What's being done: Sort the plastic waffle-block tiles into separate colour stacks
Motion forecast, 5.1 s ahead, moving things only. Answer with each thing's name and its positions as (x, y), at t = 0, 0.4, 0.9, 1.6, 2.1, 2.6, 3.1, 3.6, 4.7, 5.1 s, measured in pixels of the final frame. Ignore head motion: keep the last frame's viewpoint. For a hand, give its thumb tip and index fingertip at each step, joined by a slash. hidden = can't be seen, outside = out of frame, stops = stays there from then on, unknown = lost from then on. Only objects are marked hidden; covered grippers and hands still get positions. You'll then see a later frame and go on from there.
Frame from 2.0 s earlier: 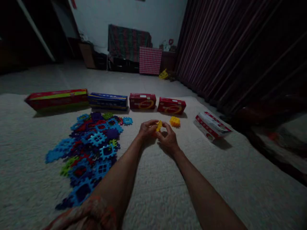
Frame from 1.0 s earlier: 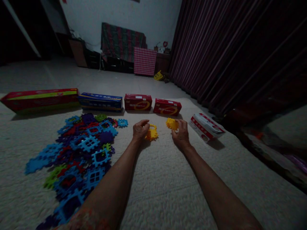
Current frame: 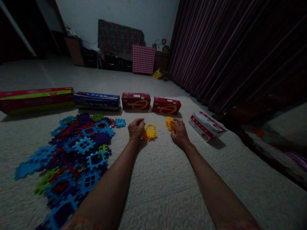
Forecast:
yellow waffle tile: (151, 133) (151, 133) (150, 133) (149, 135) (151, 135) (156, 132) (173, 128) stops
yellow waffle tile: hidden hidden hidden hidden hidden (150, 137) (150, 137) (150, 137) (150, 136) (160, 135)
left hand: (143, 123)/(144, 120) (139, 123)/(142, 120) (143, 129)/(149, 123) (142, 127)/(148, 123) (140, 126)/(145, 122) (141, 126)/(145, 122) (141, 126)/(145, 122) (141, 125)/(145, 122) (139, 124)/(142, 119) (139, 124)/(142, 120)
right hand: (174, 132)/(170, 122) (173, 130)/(170, 123) (152, 139)/(150, 132) (152, 141)/(149, 133) (153, 142)/(149, 132) (156, 136)/(156, 128) (174, 132)/(173, 123) (173, 131)/(172, 123) (150, 140)/(148, 132) (159, 138)/(158, 131)

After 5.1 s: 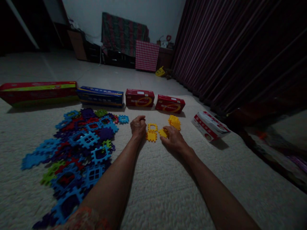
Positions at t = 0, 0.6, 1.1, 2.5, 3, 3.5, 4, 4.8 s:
yellow waffle tile: (163, 134) (170, 126) (176, 127) (177, 127) (177, 127) hidden hidden hidden
yellow waffle tile: (152, 137) (152, 137) (152, 137) (156, 132) (157, 131) (174, 126) (176, 128) (178, 128)
left hand: (142, 121)/(145, 117) (142, 121)/(146, 117) (142, 121)/(146, 117) (148, 126)/(154, 124) (149, 126)/(154, 124) (150, 126)/(154, 124) (150, 125)/(153, 123) (153, 125)/(155, 116)
right hand: (162, 136)/(161, 129) (167, 130)/(169, 120) (173, 129)/(177, 119) (161, 132)/(157, 132) (158, 136)/(157, 128) (173, 130)/(173, 119) (177, 134)/(175, 123) (159, 133)/(157, 124)

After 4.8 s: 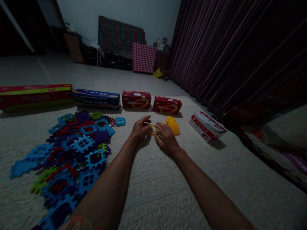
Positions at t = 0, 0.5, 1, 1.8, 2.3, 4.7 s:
yellow open-frame tile: (154, 130) (164, 130) (174, 130) stops
right hand: (156, 135)/(153, 126) (167, 128)/(164, 125) (178, 129)/(175, 125) (186, 128)/(184, 125) (179, 130)/(179, 128) unknown

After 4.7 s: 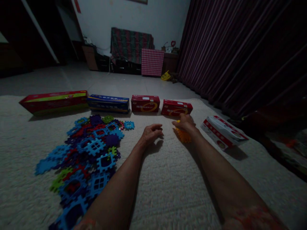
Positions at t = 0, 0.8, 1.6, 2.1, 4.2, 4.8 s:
heap of mixed-colour waffle tiles: (90, 154) (90, 154) (82, 165) (82, 163) (91, 153) (104, 144)
left hand: (162, 133)/(163, 126) (140, 131)/(146, 126) (63, 165)/(72, 153) (74, 164)/(82, 156) unknown

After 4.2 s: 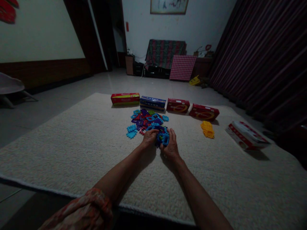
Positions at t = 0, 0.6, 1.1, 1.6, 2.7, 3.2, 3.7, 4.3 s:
right hand: (162, 144)/(166, 129) (164, 125)/(171, 117) (163, 120)/(167, 115) unknown

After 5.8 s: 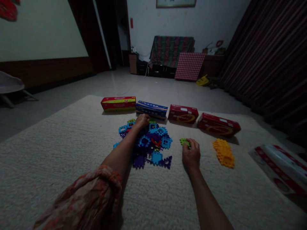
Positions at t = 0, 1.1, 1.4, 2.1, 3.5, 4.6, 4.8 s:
green open-frame tile: (152, 123) (151, 120) (168, 122) (174, 134) stops
green waffle tile: (131, 121) (131, 121) (131, 121) (133, 120) (139, 117) (196, 143) (195, 143)
left hand: (147, 119)/(150, 119) (151, 121)/(149, 122) (165, 124)/(163, 128) (132, 122)/(131, 118) (138, 118)/(140, 115) (149, 126)/(153, 122) (153, 128)/(156, 123)
right hand: (185, 143)/(185, 139) (187, 144)/(185, 139) (191, 143)/(191, 138) (170, 141)/(168, 136) (148, 115)/(149, 116) (193, 136)/(194, 138) (188, 134)/(188, 132)

